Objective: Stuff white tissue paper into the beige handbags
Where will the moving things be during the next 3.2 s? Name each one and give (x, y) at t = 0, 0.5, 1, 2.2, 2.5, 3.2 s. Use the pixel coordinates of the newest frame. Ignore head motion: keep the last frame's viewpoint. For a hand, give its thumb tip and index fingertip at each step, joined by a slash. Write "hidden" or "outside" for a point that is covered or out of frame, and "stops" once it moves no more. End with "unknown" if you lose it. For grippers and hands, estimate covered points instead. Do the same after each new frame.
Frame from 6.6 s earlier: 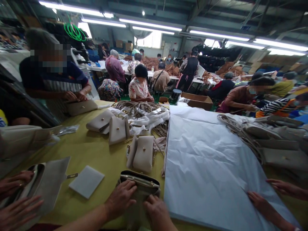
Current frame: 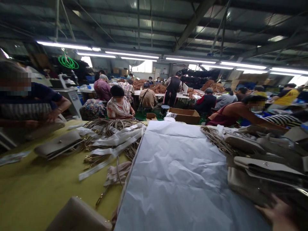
beige handbag with gold clasp: (79, 218) (77, 227) outside outside outside outside

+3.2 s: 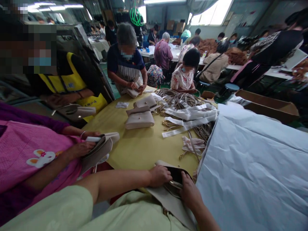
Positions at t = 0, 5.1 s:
right hand: (184, 193)/(182, 173) outside

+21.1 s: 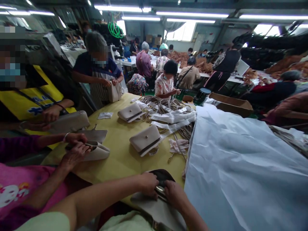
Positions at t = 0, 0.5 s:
beige handbag with gold clasp: (156, 196) (167, 194)
right hand: (167, 186)/(164, 189) (189, 189)/(184, 189)

